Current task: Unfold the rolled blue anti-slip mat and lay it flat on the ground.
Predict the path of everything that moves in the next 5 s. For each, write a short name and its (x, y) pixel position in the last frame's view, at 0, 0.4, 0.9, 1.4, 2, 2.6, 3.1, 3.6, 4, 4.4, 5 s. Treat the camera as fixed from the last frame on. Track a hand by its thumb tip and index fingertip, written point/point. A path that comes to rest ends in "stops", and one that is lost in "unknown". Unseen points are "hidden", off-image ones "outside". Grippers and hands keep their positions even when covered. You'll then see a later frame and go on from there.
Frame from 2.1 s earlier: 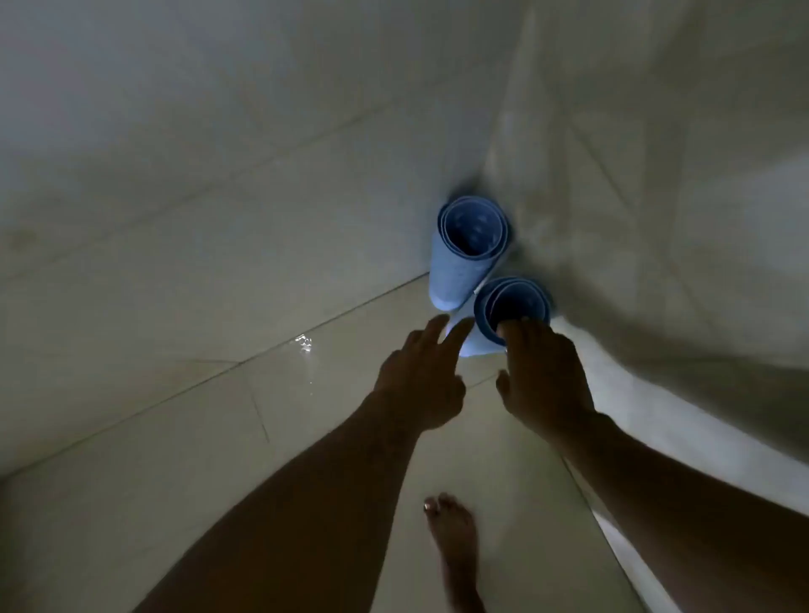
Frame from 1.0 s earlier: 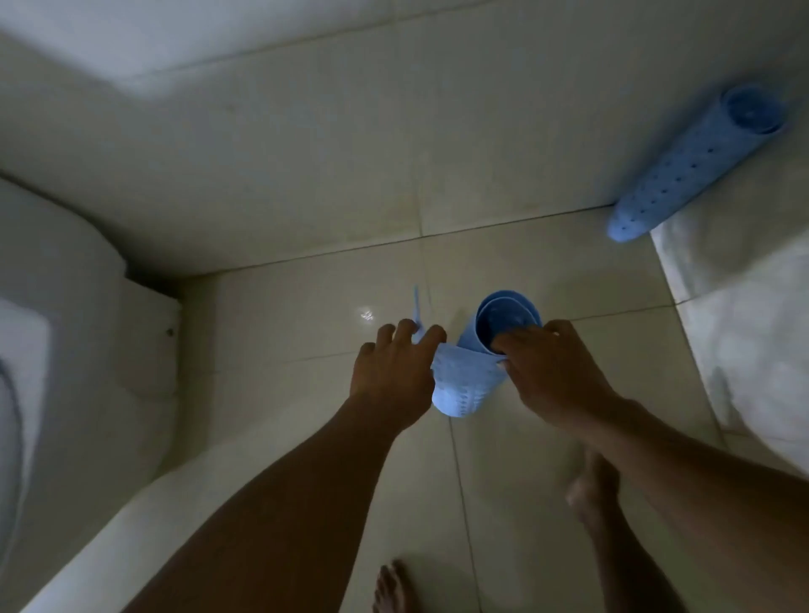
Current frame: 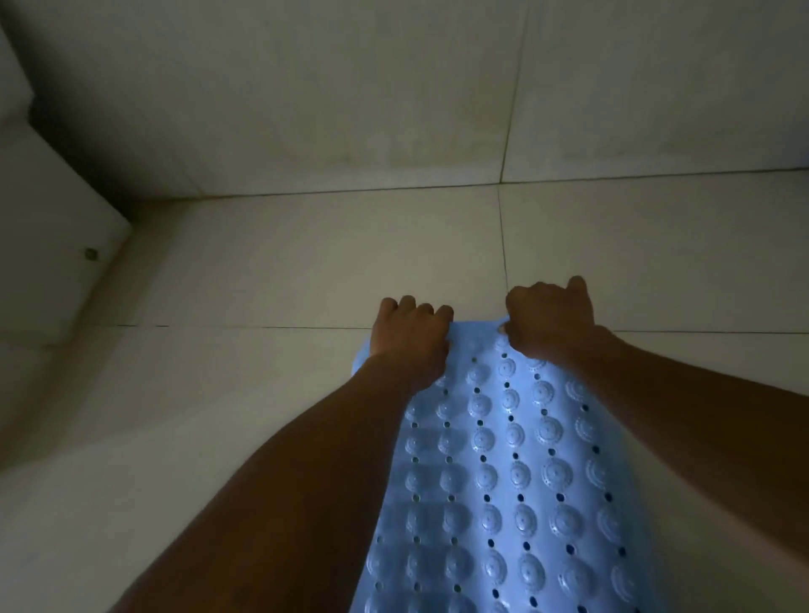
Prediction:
blue anti-slip bath mat: (506, 478) (501, 491) (487, 467) (482, 492) (495, 489) (504, 491) (540, 481) (556, 476) (556, 478) (559, 474) (562, 455)
left hand: (445, 335)/(441, 316) (465, 395)/(446, 347) (444, 390)/(421, 343) (446, 457)/(421, 400) (428, 451)/(399, 397) (462, 461)/(438, 393) (571, 489)/(518, 404) (570, 495)/(516, 401) (570, 496)/(518, 402) (567, 492)/(516, 402) (678, 400)/(641, 336)
right hand: (508, 318)/(517, 311) (515, 323)/(519, 325) (538, 338)/(596, 346) (521, 392)/(539, 394) (560, 411)/(566, 395) (595, 400)/(600, 392) (648, 425)/(658, 410) (712, 412)/(801, 379) (749, 419)/outside (708, 422)/(775, 381) (725, 375)/(754, 342)

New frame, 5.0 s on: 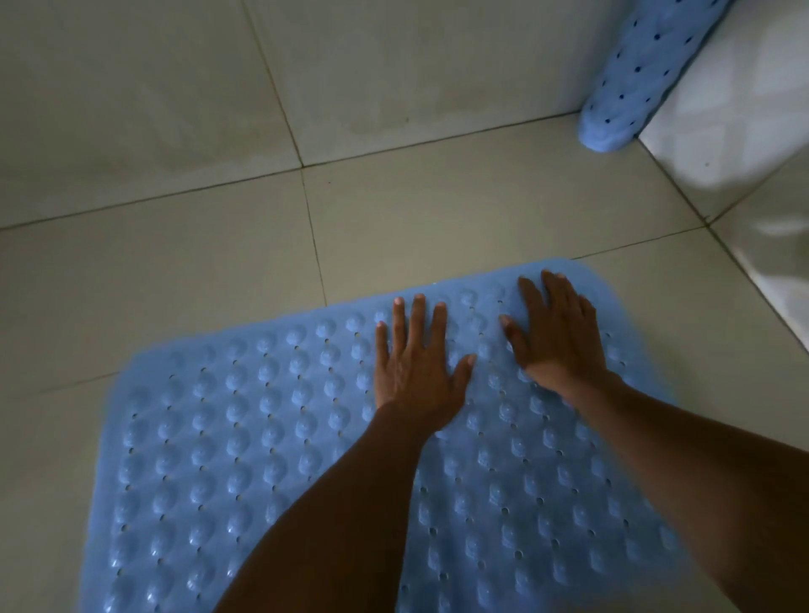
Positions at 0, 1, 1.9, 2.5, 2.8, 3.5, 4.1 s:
left hand: (470, 351)/(437, 299) (479, 347)/(434, 300) (200, 396)/(167, 357) (202, 396)/(170, 363) (202, 396)/(170, 363) (176, 583)/(157, 522) (213, 543)/(196, 489)
right hand: (509, 315)/(529, 281) (511, 317)/(529, 285) (244, 386)/(256, 346) (244, 381)/(247, 344) (239, 380)/(245, 344) (257, 542)/(261, 481) (249, 533)/(252, 469)

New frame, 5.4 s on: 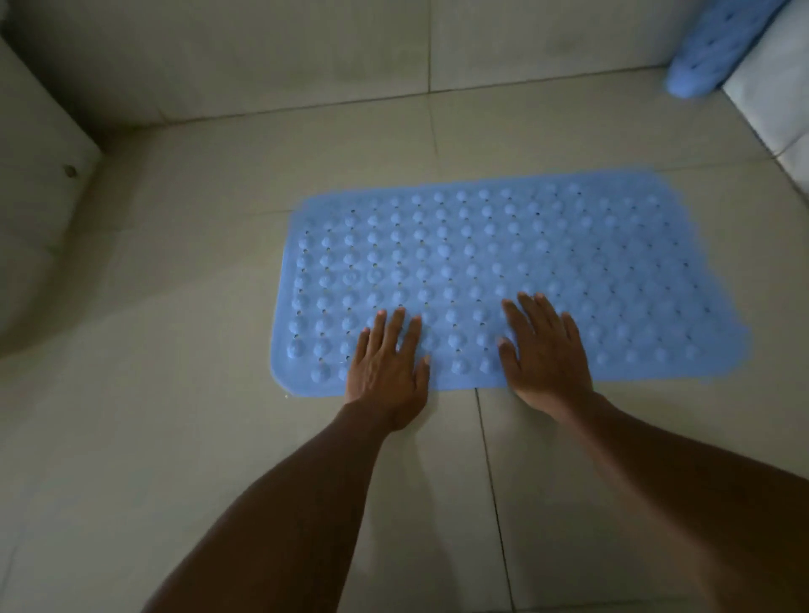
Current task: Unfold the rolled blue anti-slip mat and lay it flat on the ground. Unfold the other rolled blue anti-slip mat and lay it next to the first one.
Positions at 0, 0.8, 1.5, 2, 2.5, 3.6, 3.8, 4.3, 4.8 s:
blue anti-slip bath mat: (723, 40) (723, 40) (723, 40) (723, 40) (723, 40) (723, 40) (723, 40) outside outside
left hand: (425, 352)/(413, 311) (495, 324)/(486, 283) (491, 320)/(472, 296) (495, 319)/(474, 293) (515, 315)/(492, 276) outside outside outside outside
right hand: (504, 339)/(510, 307) (522, 305)/(551, 267) (521, 302)/(558, 265) (519, 301)/(556, 264) (567, 285)/(589, 248) outside outside outside outside

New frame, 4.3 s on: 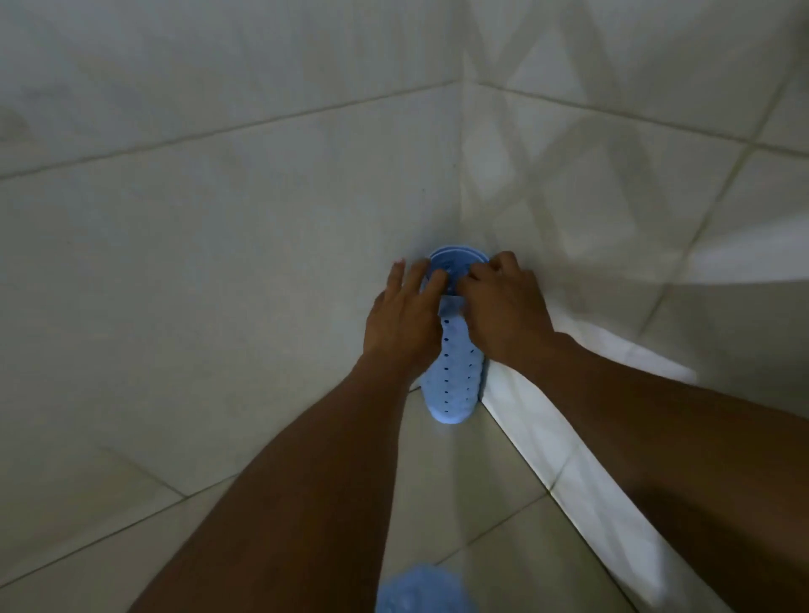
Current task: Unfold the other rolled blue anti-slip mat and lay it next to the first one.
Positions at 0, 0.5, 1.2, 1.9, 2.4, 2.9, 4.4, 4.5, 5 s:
blue anti-slip bath mat: (454, 339) (408, 513) outside outside outside outside outside outside outside
left hand: (430, 322)/(438, 274) (366, 514)/(331, 463) outside unknown
right hand: (466, 308)/(459, 287) (431, 478)/(418, 462) outside unknown

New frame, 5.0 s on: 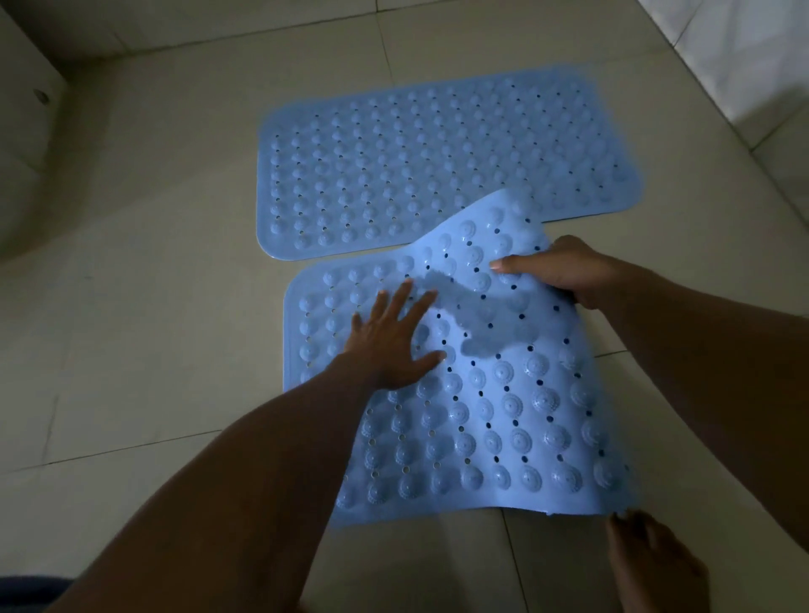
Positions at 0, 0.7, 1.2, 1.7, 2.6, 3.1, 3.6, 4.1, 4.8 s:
blue anti-slip bath mat: (463, 373) (478, 361) (479, 355) (484, 357) (497, 354) stops
left hand: (444, 353)/(427, 288) (489, 344)/(452, 270) (497, 353)/(472, 279) (497, 354)/(472, 279) (488, 348)/(438, 275) (479, 346)/(431, 270) (457, 315)/(418, 272) (367, 289)/(332, 260) (336, 301)/(321, 267)
right hand: (490, 271)/(508, 269) (541, 264)/(562, 253) (571, 262)/(611, 235) (595, 263)/(622, 251) (541, 285)/(572, 252) (532, 285)/(560, 257) (502, 280)/(516, 248) (400, 279)/(404, 250) (381, 280)/(383, 251)

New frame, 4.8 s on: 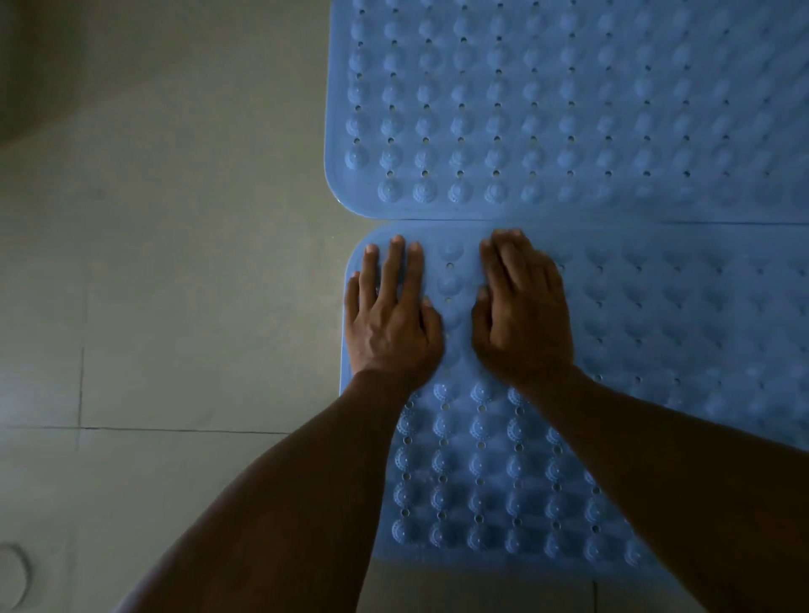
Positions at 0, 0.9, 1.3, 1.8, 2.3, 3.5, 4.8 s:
left hand: (422, 302)/(408, 246) (421, 314)/(402, 261) (686, 323)/(699, 258) (699, 311)/(698, 257) (678, 308)/(688, 260) (459, 459)/(435, 398) (789, 440)/outside
right hand: (493, 286)/(503, 239) (526, 315)/(541, 269) (772, 339)/outside (763, 307)/(801, 270) (768, 303)/(798, 266) (530, 444)/(561, 407) outside

